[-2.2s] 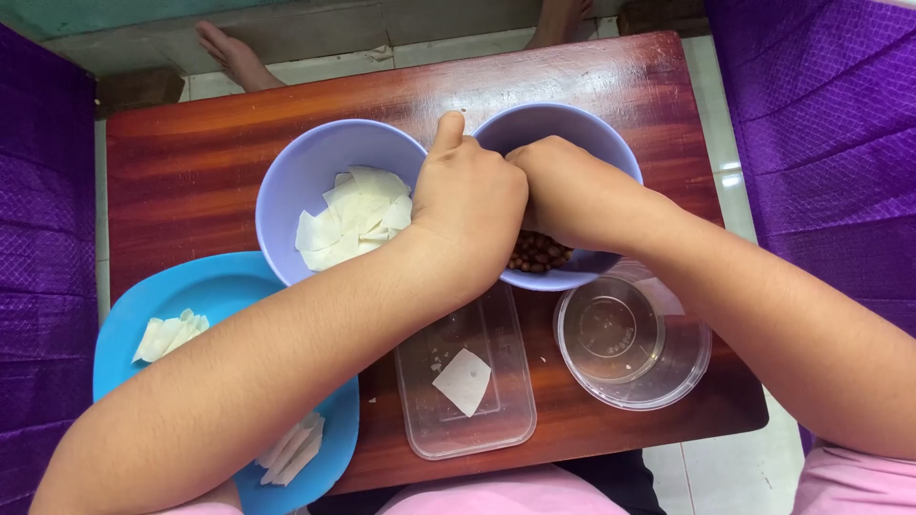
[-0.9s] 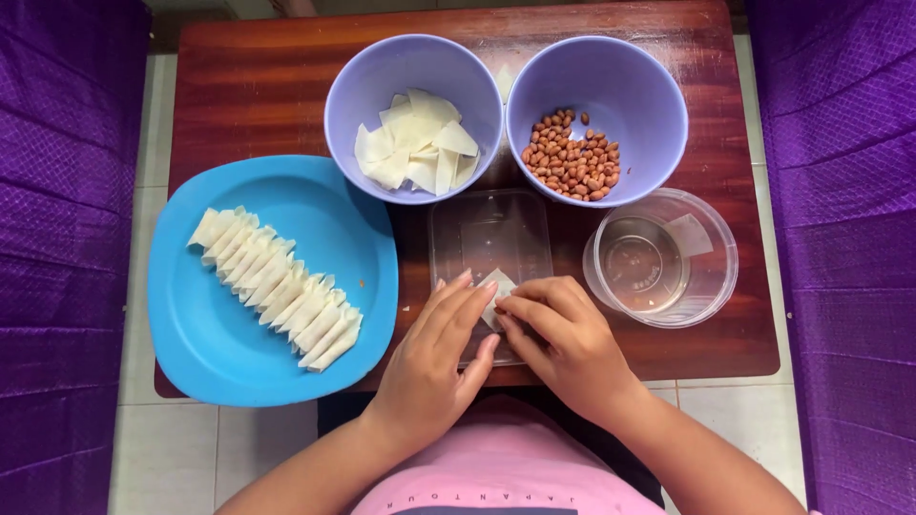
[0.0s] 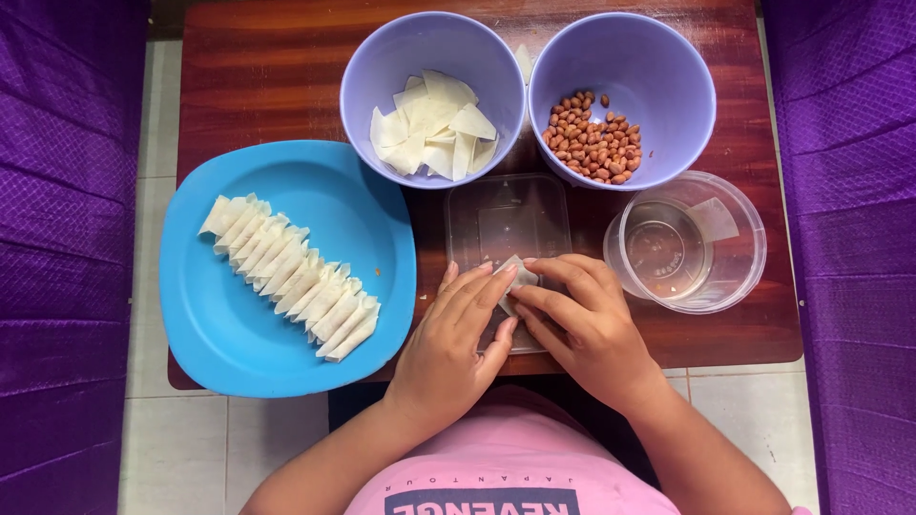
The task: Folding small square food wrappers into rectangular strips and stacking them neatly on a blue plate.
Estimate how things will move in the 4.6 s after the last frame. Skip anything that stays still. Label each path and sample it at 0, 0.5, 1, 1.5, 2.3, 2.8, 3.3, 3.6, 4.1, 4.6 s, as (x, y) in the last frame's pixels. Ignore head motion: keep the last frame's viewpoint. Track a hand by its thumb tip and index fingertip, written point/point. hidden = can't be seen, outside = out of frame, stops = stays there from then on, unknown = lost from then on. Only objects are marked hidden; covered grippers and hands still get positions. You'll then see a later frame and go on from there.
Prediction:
left hand: (509, 320)/(515, 270) (503, 311)/(510, 268) (508, 317)/(512, 283) (503, 310)/(503, 301) (503, 315)/(502, 301) (502, 311)/(508, 299) (504, 311)/(507, 295) (505, 315)/(510, 294) (506, 317)/(508, 299) (507, 309)/(504, 299)

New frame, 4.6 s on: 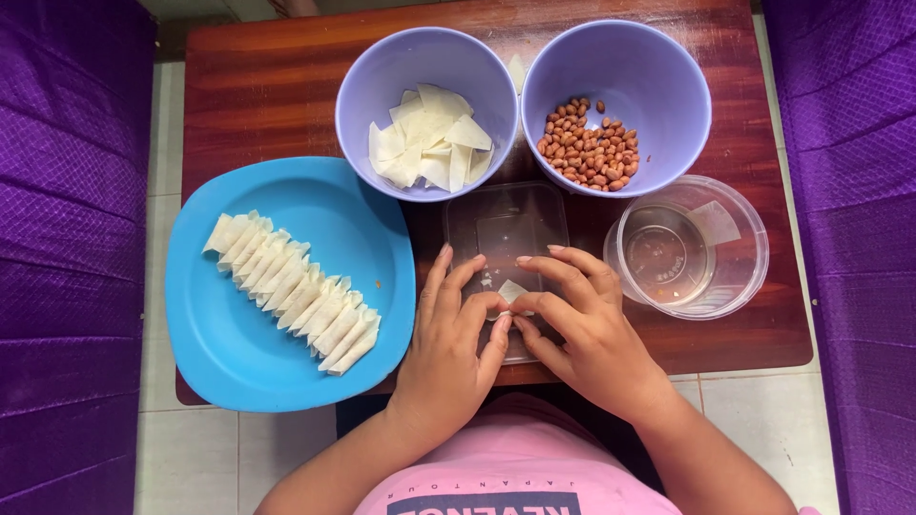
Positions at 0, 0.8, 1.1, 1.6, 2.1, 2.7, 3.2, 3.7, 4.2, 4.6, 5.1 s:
right hand: (520, 316)/(516, 311) (518, 314)/(511, 303) (516, 315)/(513, 305) (519, 315)/(511, 298) (516, 313)/(514, 302) (518, 313)/(514, 300) (519, 313)/(513, 300) (520, 311)/(516, 299) (519, 313)/(514, 301) (524, 312)/(521, 304) (640, 329)/(659, 287)

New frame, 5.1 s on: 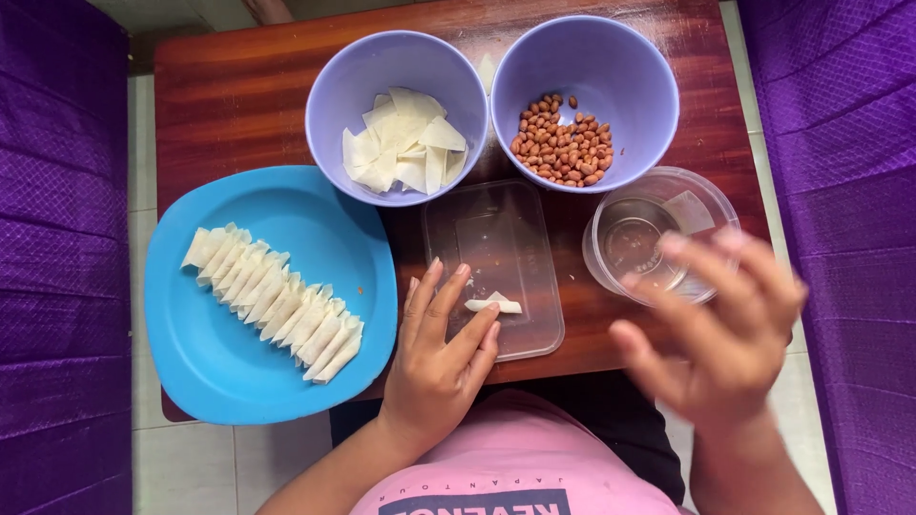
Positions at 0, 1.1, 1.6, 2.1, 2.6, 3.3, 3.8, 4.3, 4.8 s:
small square white food wrapper: (494, 305) (483, 306) (480, 307) (485, 306) (486, 299) (489, 305) (498, 321) (483, 335) (483, 346)
left hand: (492, 325)/(497, 310) (491, 328)/(495, 315) (491, 329)/(495, 314) (492, 329)/(497, 314) (486, 326)/(495, 299) (488, 321)/(488, 294) (489, 328)/(492, 307) (489, 340)/(480, 330) (498, 350)/(488, 330)
right hand: (616, 323)/(632, 281) (523, 308)/(501, 298) (518, 313)/(492, 301) (529, 308)/(505, 305) (499, 312)/(504, 294) (500, 310)/(504, 299) (505, 324)/(503, 315) (502, 339)/(503, 313) (507, 351)/(494, 331)

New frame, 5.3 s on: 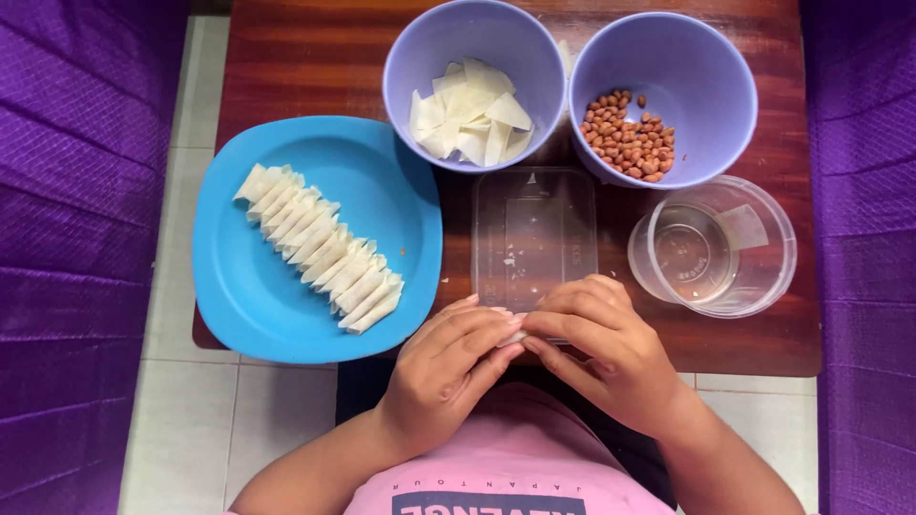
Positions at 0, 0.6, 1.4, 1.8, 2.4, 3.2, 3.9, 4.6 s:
small square white food wrapper: (512, 338) (395, 358) (329, 293) (334, 291) hidden hidden hidden hidden
small square white food wrapper: hidden hidden hidden hidden hidden hidden (472, 84) (481, 104)
left hand: (514, 349)/(514, 327) (405, 361)/(395, 351) (326, 298)/(326, 297) (331, 297)/(328, 289) (356, 224)/(350, 201) (423, 116)/(431, 123) (459, 121)/(456, 64) (456, 125)/(451, 118)
right hand: (530, 343)/(525, 325) (417, 364)/(396, 344) (352, 289)/(336, 284) (345, 294)/(335, 288) (493, 179)/(476, 164) (500, 130)/(498, 111) (509, 72)/(497, 80) (517, 125)/(530, 156)

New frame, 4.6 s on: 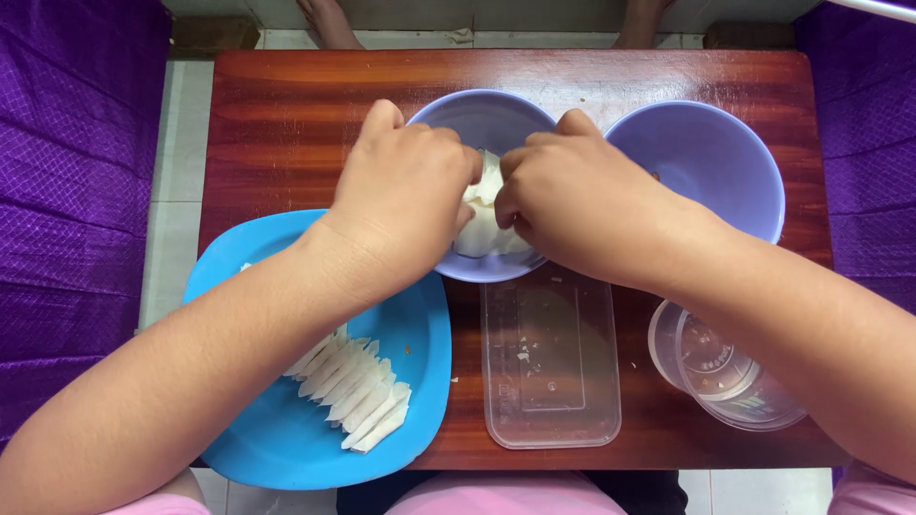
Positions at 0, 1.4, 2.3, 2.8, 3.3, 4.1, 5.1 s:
small square white food wrapper: (487, 186) (540, 316) (565, 358) (548, 369) (556, 371) stops
left hand: (460, 206)/(455, 199) (530, 318)/(539, 325) (542, 412)/(558, 375) (536, 434)/(539, 398) (621, 292)/(610, 288) (596, 199)/(594, 207) (564, 457)/(565, 422)
right hand: (528, 213)/(543, 246) (568, 310)/(563, 302) (566, 433)/(571, 399) (568, 436)/(562, 411) (768, 285)/(753, 258) (630, 214)/(631, 207) (594, 434)/(598, 420)

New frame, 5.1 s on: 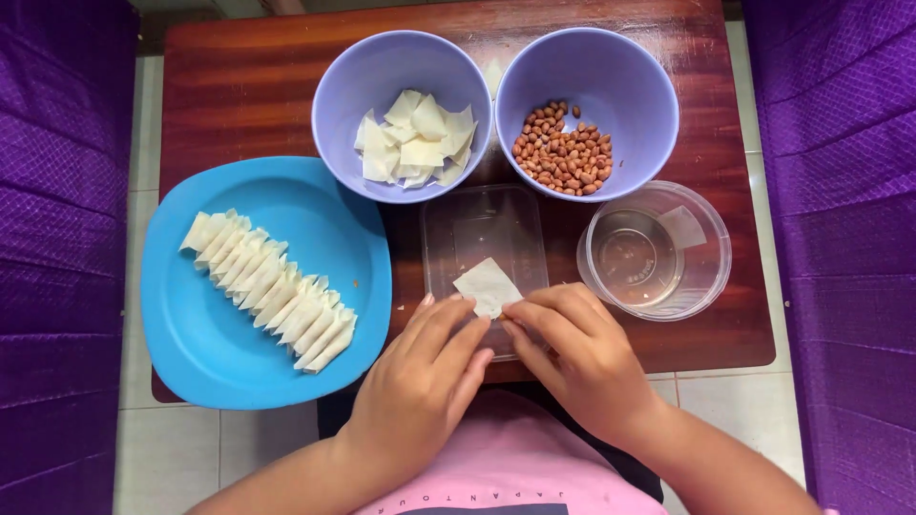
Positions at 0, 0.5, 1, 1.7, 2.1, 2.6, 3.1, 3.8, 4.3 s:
left hand: (486, 350)/(485, 319) (481, 328)/(479, 305) (473, 322)/(477, 304) (471, 322)/(478, 301) (474, 321)/(478, 302) (473, 324)/(475, 315) (473, 324)/(475, 313) (476, 329)/(470, 321) (471, 328)/(476, 316)
right hand: (511, 327)/(512, 312) (494, 313)/(495, 299) (494, 311)/(493, 298) (486, 320)/(488, 302) stops

